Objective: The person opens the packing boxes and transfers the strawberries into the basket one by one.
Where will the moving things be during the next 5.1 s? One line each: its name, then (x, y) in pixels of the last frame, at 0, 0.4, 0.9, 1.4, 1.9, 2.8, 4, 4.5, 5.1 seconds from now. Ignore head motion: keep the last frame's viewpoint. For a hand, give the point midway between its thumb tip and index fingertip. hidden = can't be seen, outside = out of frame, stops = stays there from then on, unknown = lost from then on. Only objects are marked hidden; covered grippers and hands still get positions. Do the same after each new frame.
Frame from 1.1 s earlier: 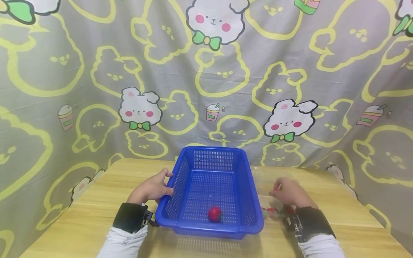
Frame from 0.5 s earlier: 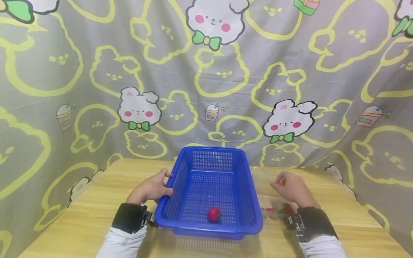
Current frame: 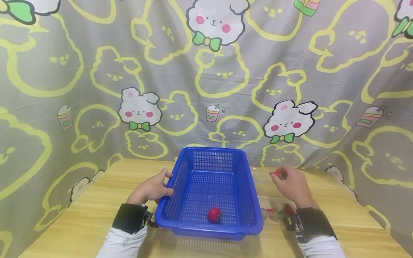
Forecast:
red strawberry: (277, 173) (276, 170) (273, 167) (268, 166) (264, 167) (251, 171) (232, 184) (232, 188) (231, 189)
right hand: (276, 176) (275, 172) (273, 168) (269, 168) (264, 169) (251, 173) (229, 186) (229, 189) (229, 192)

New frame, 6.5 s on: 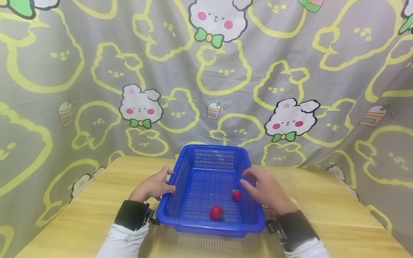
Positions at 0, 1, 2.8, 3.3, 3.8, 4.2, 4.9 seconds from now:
right hand: (243, 180) (277, 187) unknown

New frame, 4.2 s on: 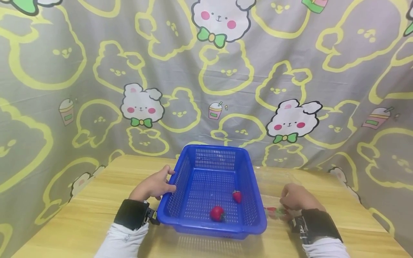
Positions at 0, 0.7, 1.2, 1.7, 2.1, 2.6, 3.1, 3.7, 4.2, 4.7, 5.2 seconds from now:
red strawberry: hidden hidden (288, 191) (287, 189) (286, 188) (284, 188) (282, 187) (281, 186) (278, 186) (276, 186) (273, 186)
right hand: (287, 203) (288, 198) (287, 196) (285, 194) (284, 192) (282, 192) (281, 191) (279, 189) (277, 189) (274, 189) (271, 189)

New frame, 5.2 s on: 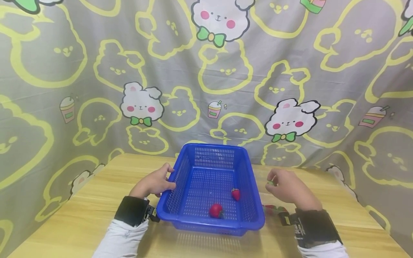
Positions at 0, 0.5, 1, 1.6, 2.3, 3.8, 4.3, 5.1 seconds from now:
red strawberry: (271, 183) (269, 183) (267, 183) (264, 184) (259, 185) (231, 189) (232, 201) (232, 201)
right hand: (270, 186) (267, 187) (265, 187) (261, 187) (256, 186) (228, 193) (229, 195) (232, 191)

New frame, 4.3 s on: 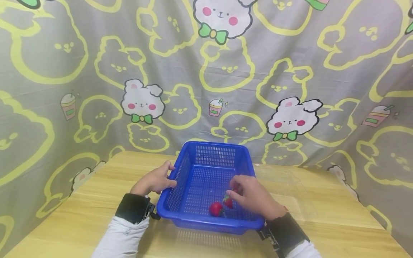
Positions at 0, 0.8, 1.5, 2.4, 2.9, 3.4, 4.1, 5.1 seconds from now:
red strawberry: (271, 207) (271, 207) (271, 207) (271, 207) (269, 204) (270, 203) (270, 201) (270, 196)
right hand: (230, 194) (233, 189) (264, 180) (275, 206) (272, 206) (272, 209) (271, 207) (271, 203)

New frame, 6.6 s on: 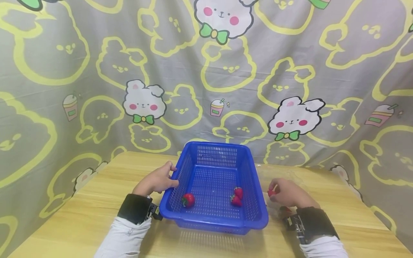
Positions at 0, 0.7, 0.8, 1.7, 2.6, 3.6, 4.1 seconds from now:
red strawberry: (272, 193) (272, 192) (272, 191) (271, 190) (272, 188) (272, 185) (272, 184)
right hand: (273, 198) (272, 198) (272, 197) (272, 196) (272, 194) (271, 190) (272, 190)

